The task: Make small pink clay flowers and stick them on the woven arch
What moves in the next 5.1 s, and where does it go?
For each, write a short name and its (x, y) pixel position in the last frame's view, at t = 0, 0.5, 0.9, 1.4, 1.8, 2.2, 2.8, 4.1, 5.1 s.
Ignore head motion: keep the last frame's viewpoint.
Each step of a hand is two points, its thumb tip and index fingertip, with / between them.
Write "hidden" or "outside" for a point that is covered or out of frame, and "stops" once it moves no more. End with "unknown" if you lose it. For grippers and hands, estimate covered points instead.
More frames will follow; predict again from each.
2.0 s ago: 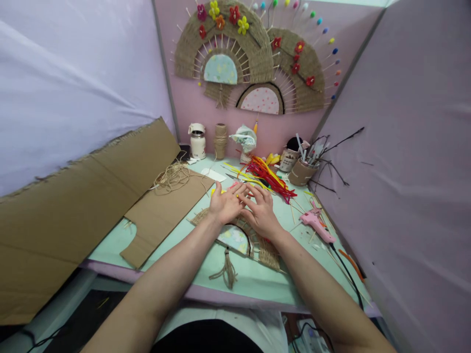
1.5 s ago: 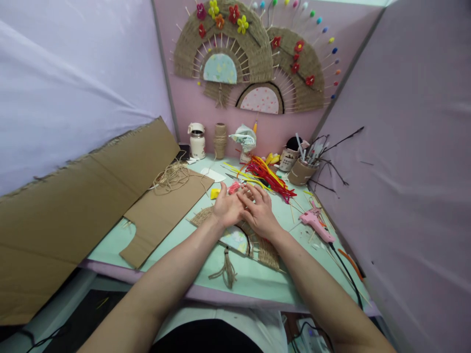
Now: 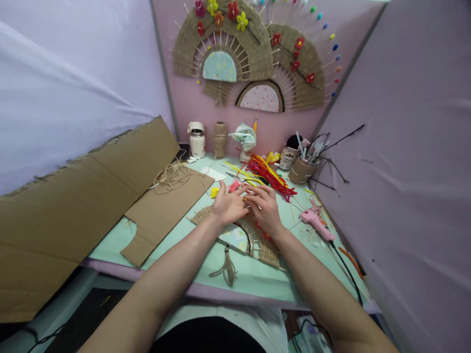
tiny yellow clay ball: (245, 199) (245, 208) stops
left hand: (224, 179)/(250, 184) (209, 179)/(226, 178) (209, 179)/(225, 178) (210, 179)/(224, 179) (210, 180)/(224, 180) (211, 179)/(224, 180) (217, 177)/(224, 177) (212, 184)/(213, 179) (242, 189)/(245, 184)
right hand: (249, 198)/(244, 198) (246, 207)/(242, 208) (247, 208)/(241, 209) (253, 210)/(244, 211) (250, 210)/(244, 213) (254, 209)/(245, 211) (267, 198)/(255, 192) (273, 193)/(264, 190) (271, 191)/(263, 186)

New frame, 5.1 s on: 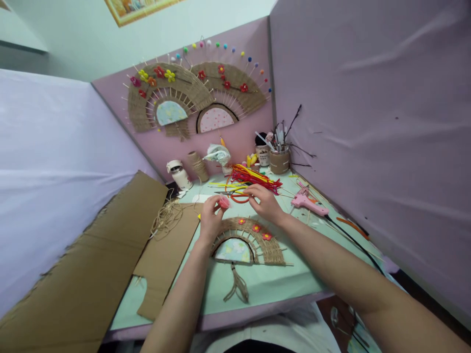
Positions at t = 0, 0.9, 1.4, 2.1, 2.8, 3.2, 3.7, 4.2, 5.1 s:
pink clay lump: (223, 203) (230, 215) (232, 212) (233, 213) (232, 211) (233, 212) (234, 210) (223, 205) hidden
small pink clay piece: hidden hidden hidden hidden hidden hidden hidden (241, 199) (229, 207)
left hand: (226, 206)/(226, 200) (229, 215)/(231, 209) (230, 216)/(231, 208) (231, 215)/(236, 209) (231, 214)/(234, 210) (234, 214)/(237, 211) (233, 213)/(235, 210) (224, 207)/(226, 204) (228, 207)/(231, 206)
right hand: (250, 197)/(242, 195) (237, 212)/(237, 214) (239, 208)/(233, 211) (235, 213)/(232, 213) (234, 212)/(233, 211) (235, 213)/(235, 213) (234, 211)/(236, 213) (241, 199)/(241, 200) (238, 214)/(231, 209)

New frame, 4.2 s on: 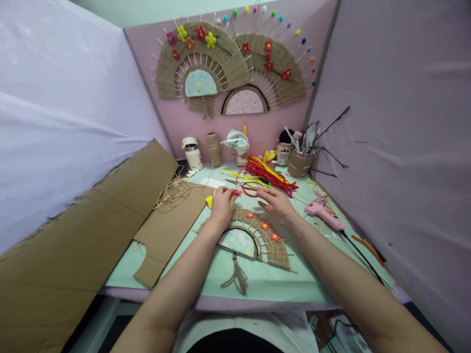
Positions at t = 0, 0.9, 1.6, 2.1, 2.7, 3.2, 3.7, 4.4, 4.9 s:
small pink clay piece: (258, 191) (243, 197) (248, 204) (249, 207) hidden hidden hidden hidden hidden
left hand: (236, 195)/(238, 193) (243, 197)/(246, 195) (252, 205)/(247, 204) (252, 209)/(247, 208) (236, 193)/(237, 195) (230, 188)/(233, 199) (235, 192)/(237, 193) (233, 197)/(234, 192) (227, 194)/(232, 192)
right hand: (258, 192)/(257, 192) (253, 206)/(245, 199) (248, 205)/(245, 205) (251, 207)/(251, 207) (265, 190)/(267, 191) (259, 199)/(259, 201) (262, 200)/(259, 199) (260, 200)/(258, 198) (261, 194)/(258, 195)

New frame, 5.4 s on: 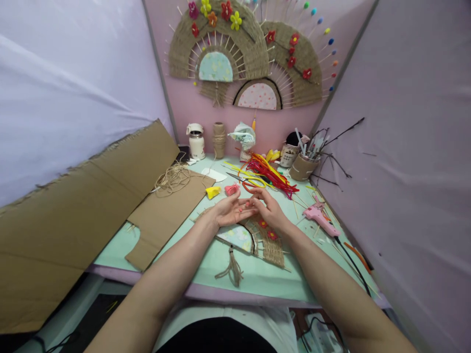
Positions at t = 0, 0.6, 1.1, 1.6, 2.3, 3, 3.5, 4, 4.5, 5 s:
small pink clay piece: hidden hidden hidden (215, 198) (207, 199) (206, 201) (205, 202) (209, 206) stops
left hand: (243, 193)/(256, 198) (238, 189)/(243, 193) (235, 194)/(239, 184) (208, 181)/(223, 175) (187, 182)/(214, 174) (191, 187)/(212, 177) stops
right hand: (254, 199)/(250, 192) (254, 198)/(253, 192) (255, 197)/(253, 195) (233, 178)/(228, 177) (209, 216)/(204, 192) (207, 222)/(204, 195) (208, 220)/(206, 191) (207, 225)/(204, 195) (208, 224)/(204, 195) (211, 220)/(206, 194)

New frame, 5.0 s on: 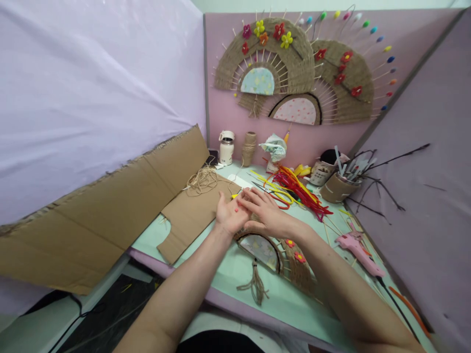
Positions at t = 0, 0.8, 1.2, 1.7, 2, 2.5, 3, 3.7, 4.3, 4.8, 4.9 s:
small pink clay piece: (236, 211) (234, 208) (236, 209) (236, 209) (236, 210) (238, 211) (239, 211) (246, 211) (255, 198) hidden hidden
left hand: (221, 189)/(245, 186) (218, 188)/(244, 184) (220, 189)/(245, 186) (220, 188)/(245, 185) (221, 190)/(246, 188) (220, 191)/(247, 186) (225, 190)/(250, 187) (239, 189)/(254, 194) (252, 200)/(256, 197) (239, 197)/(241, 192) (236, 197)/(239, 193)
right hand: (241, 228)/(237, 200) (242, 229)/(237, 203) (240, 230)/(236, 204) (241, 228)/(237, 203) (243, 217)/(239, 210) (249, 212)/(237, 213) (249, 211)/(238, 212) (248, 210)/(243, 210) (257, 201)/(254, 202) (238, 213)/(233, 215) (237, 215)/(231, 214)

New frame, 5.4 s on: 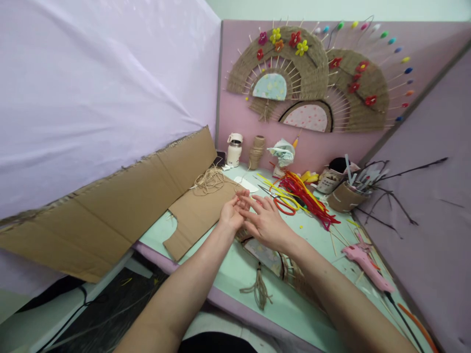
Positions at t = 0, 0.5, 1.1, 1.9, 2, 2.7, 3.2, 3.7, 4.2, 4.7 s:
right hand: (244, 222)/(236, 212) (252, 224)/(238, 209) (258, 223)/(240, 211) (258, 221)/(240, 212) (258, 218)/(242, 212) (259, 211)/(257, 211) (272, 218)/(270, 219) (266, 217)/(262, 218) (271, 217)/(264, 214) (274, 218)/(265, 219)

